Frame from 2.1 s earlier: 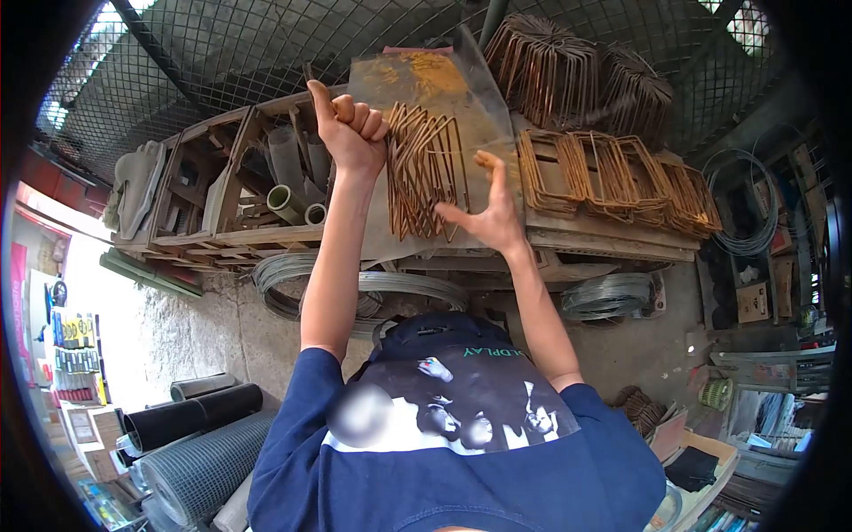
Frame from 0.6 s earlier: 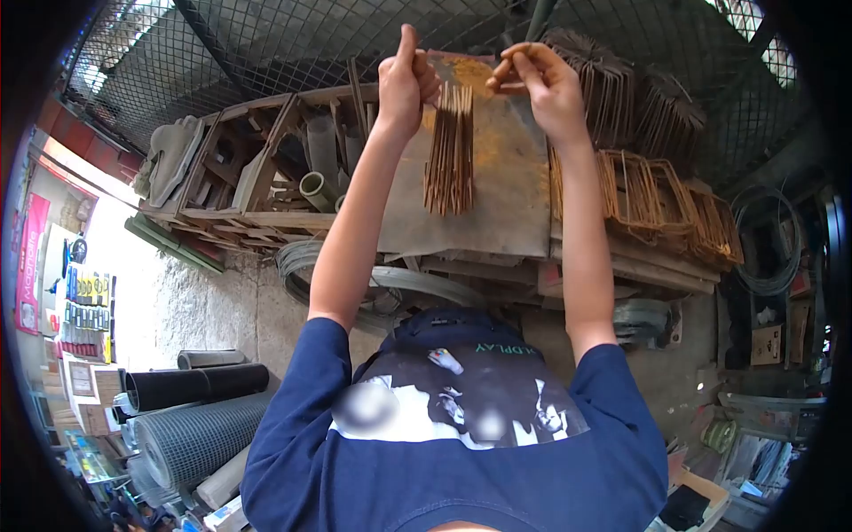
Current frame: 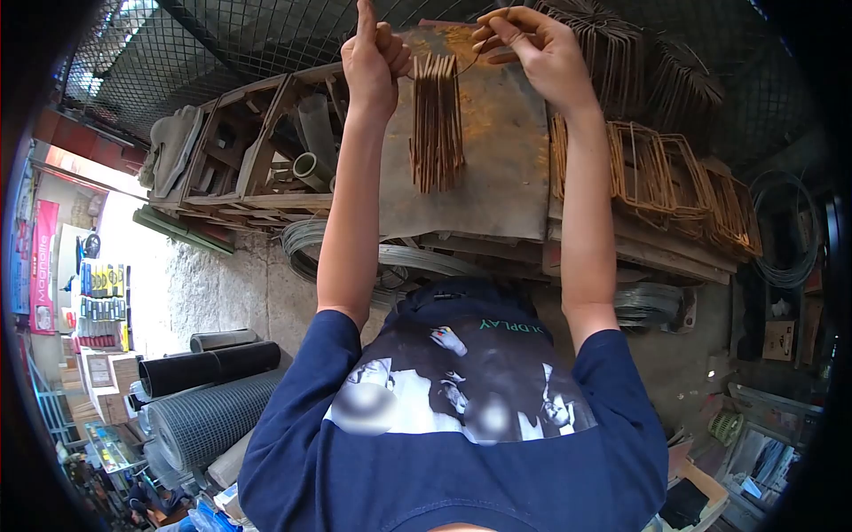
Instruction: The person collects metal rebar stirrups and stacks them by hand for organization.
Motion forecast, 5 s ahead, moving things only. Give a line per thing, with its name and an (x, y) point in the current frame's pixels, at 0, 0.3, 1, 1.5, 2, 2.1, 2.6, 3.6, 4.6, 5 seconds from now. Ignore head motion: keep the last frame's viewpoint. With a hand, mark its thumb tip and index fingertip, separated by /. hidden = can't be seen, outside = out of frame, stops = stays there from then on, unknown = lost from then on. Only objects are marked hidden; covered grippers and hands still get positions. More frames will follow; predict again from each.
bundle of rusty rebar stirrups: (437, 122) (451, 115) (443, 112) (424, 112) (435, 105) (439, 105) (426, 109) (424, 117) (412, 116) (416, 113)
thin tie wire: (470, 64) (487, 64) (511, 61) (501, 64) (517, 67) (518, 64) (501, 61) (504, 94) (477, 86) (491, 91)
rusty rebar stirrup: hidden hidden (580, 158) (597, 117) (627, 71) (626, 59) (620, 47) (624, 68) hidden hidden
left hand: (355, 5)/(366, 55) (340, 10)/(360, 61) (319, 33)/(352, 78) (321, 30)/(350, 75) (320, 30)/(347, 74) (321, 32)/(350, 76) (319, 36)/(343, 81) (311, 39)/(339, 86) (288, 45)/(320, 83) (288, 45)/(322, 84)
right hand: (501, 22)/(494, 29) (512, 42)/(501, 40) (565, 152)/(574, 162) (606, 136)/(601, 138) (664, 97)/(647, 105) (665, 90)/(648, 97) (656, 95)/(638, 100) (641, 118)/(627, 123) (520, 149)/(538, 149) (574, 140)/(583, 131)

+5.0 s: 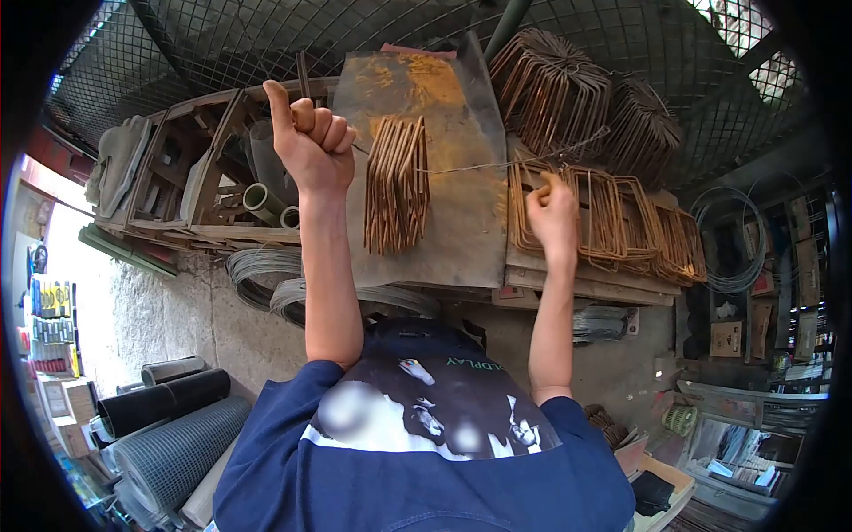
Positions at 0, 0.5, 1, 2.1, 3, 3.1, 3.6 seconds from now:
bundle of rusty rebar stirrups: (397, 184) (399, 188) (398, 197) (396, 209) (398, 211) (400, 212) (406, 200)
thin tie wire: (477, 166) (470, 168) (455, 175) (470, 185) (453, 145) (451, 141) (442, 122)
rusty rebar stirrup: (538, 203) (553, 156) (588, 160) (567, 167) (440, 211) (441, 223) hidden
left hand: (259, 91)/(294, 140) (260, 87)/(294, 137) (247, 105)/(282, 153) (258, 106)/(294, 155) (264, 94)/(303, 141) (263, 97)/(303, 145) (308, 40)/(327, 90)
right hand: (536, 193)/(544, 182) (569, 166)/(568, 179) (615, 181)/(596, 184) (588, 216)/(562, 232) (468, 192)/(460, 181) (473, 188)/(458, 181) (472, 100)/(457, 110)

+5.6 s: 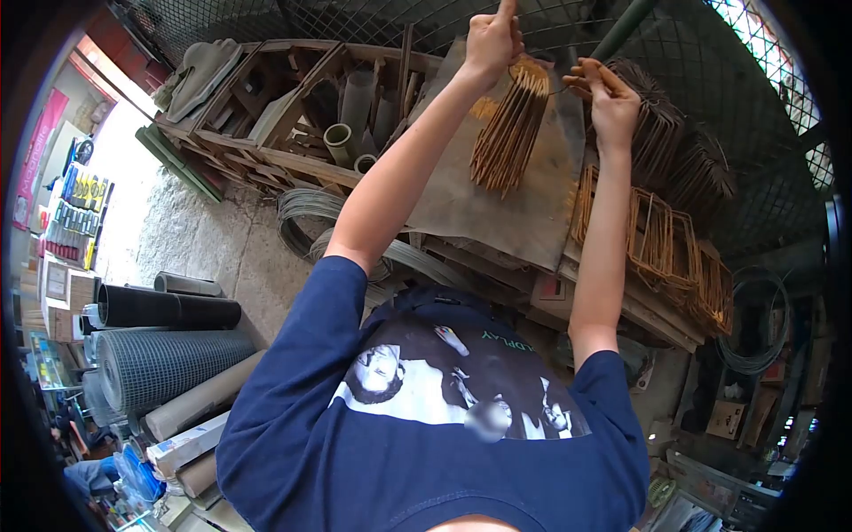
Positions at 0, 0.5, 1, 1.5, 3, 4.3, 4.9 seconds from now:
bundle of rusty rebar stirrups: (510, 129) (507, 125) (510, 125) (511, 142) hidden (524, 147) (522, 149)
thin tie wire: (556, 90) (549, 91) (551, 97) (554, 100) hidden (587, 106) (581, 106)
rusty rebar stirrup: hidden hidden hidden hidden (601, 209) (658, 172) (639, 109)
left hand: (509, 0)/(520, 37) outside/(491, 31) outside/(478, 36) outside/(481, 43) unknown
right hand: (588, 64)/(579, 59) (585, 73)/(574, 72) (580, 87)/(569, 89) (580, 78)/(570, 81) (588, 219)/(591, 221) (685, 201)/(675, 209) (652, 152)/(647, 160)

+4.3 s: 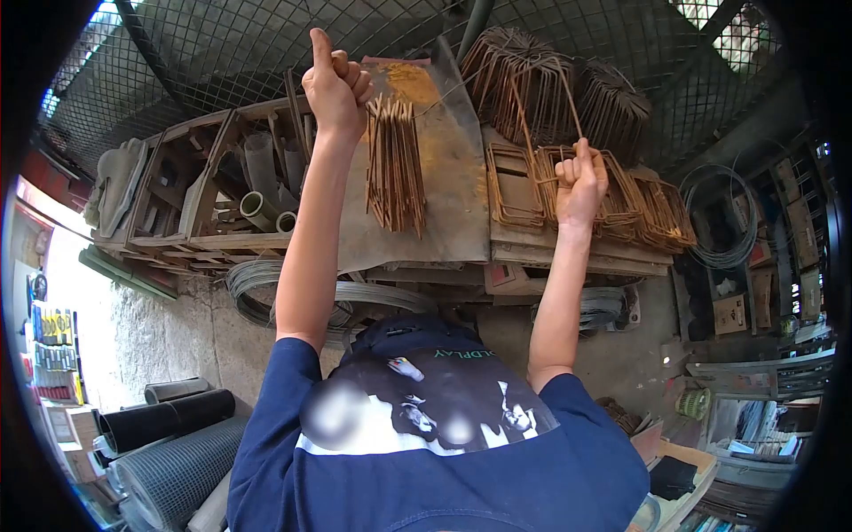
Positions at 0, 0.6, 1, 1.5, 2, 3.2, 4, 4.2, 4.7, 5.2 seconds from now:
bundle of rusty rebar stirrups: (395, 164) (393, 167) (392, 164) (395, 165) (394, 166) (397, 163) (399, 161) (399, 163) (404, 163) (416, 165)
thin tie wire: (443, 97) (437, 100) (429, 102) (431, 101) (432, 102) (440, 96) (441, 99) (439, 101) (412, 109) (388, 118)
rusty rebar stirrup: (549, 126) (506, 74) (441, 155) hidden hidden hidden hidden hidden hidden hidden
rusty rebar stirrup: (515, 186) (515, 186) (515, 186) (515, 186) (513, 183) (540, 88) (505, 74) (474, 105) (438, 148) hidden
left hand: (310, 34)/(326, 86) (305, 37)/(320, 90) (297, 38)/(315, 88) (296, 38)/(314, 88) (298, 40)/(316, 91) (304, 40)/(320, 93) (300, 42)/(319, 94) (294, 45)/(316, 95) (309, 37)/(328, 90) (315, 43)/(334, 92)
right hand: (588, 143)/(580, 155) (534, 110)/(532, 120) (454, 188)/(461, 187) (453, 180)/(459, 174) (494, 194)/(505, 200) (578, 126)/(556, 138) (538, 108)/(520, 122) (513, 142)/(497, 157) (458, 155)/(450, 160) (482, 61)/(466, 65)

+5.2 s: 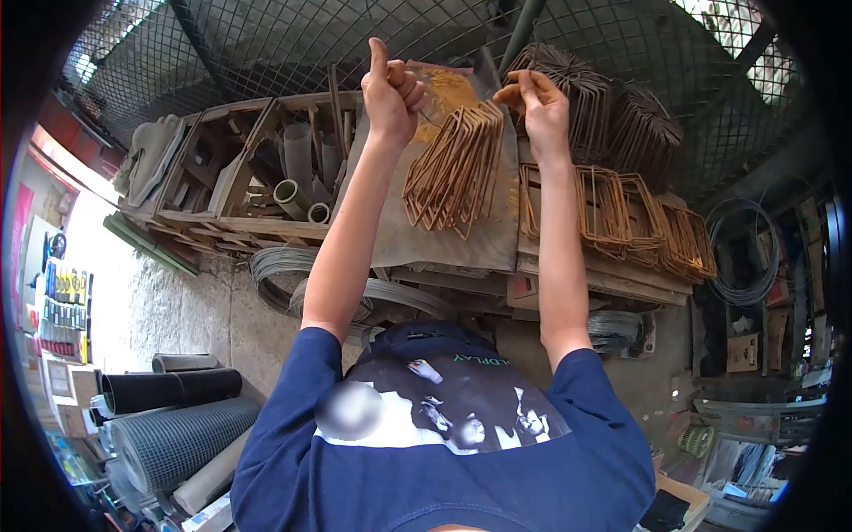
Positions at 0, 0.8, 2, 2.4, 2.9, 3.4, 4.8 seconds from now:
bundle of rusty rebar stirrups: (454, 169) (435, 171) (415, 174) (414, 173) (417, 174) (418, 178) (424, 177)
thin tie wire: (431, 121) (403, 108) (448, 111) (451, 111) (441, 90) (461, 91) (472, 93)
left hand: (367, 42)/(382, 91) (333, 11)/(346, 72) (398, 25)/(403, 79) (425, 55)/(429, 92) (407, 59)/(457, 91) (424, 60)/(463, 94) (424, 65)/(451, 97)
right hand: (524, 76)/(509, 77) (497, 21)/(473, 21) (422, 34)/(421, 38) (428, 31)/(420, 52) (490, 16)/(452, 36) (560, 50)/(535, 79) (510, 132)/(488, 130)

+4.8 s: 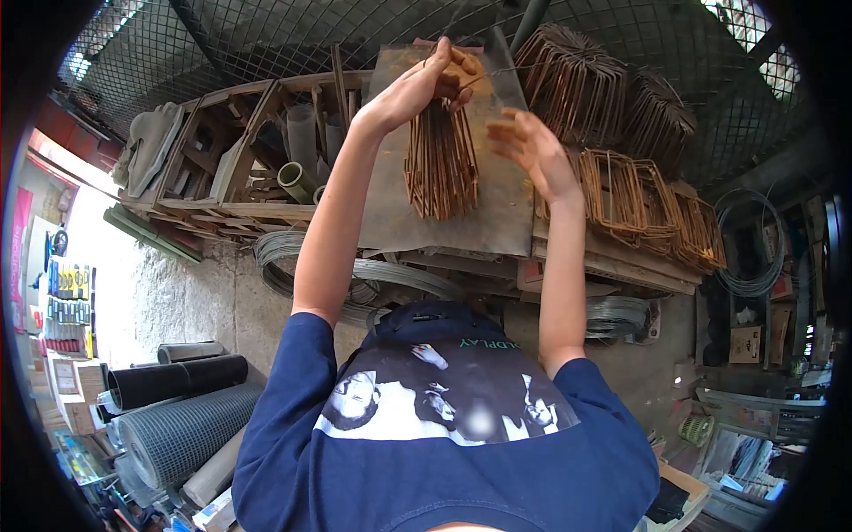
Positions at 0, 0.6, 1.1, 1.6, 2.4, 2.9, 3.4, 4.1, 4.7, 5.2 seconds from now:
thin tie wire: (493, 73) (471, 74) (402, 52) (466, 72) (477, 83) (487, 90) (485, 87) (483, 83) hidden hidden
rusty rebar stirrup: hidden (556, 182) (557, 160) (582, 143) (553, 130) (533, 105) (508, 113) (468, 138) (462, 137) (470, 131)
left hand: (442, 42)/(469, 76) (442, 43)/(471, 69) (416, 37)/(458, 76) (441, 35)/(428, 81) (392, 1)/(399, 64) (399, 14)/(403, 82) unknown
right hand: (532, 115)/(507, 112) (542, 186)/(550, 188) (558, 175)/(560, 178) (593, 160)/(584, 174) (574, 152)/(559, 167) (558, 119)/(540, 134) (541, 130)/(525, 144) (501, 154)/(490, 174) (462, 151)/(469, 139) (478, 149)/(479, 140)

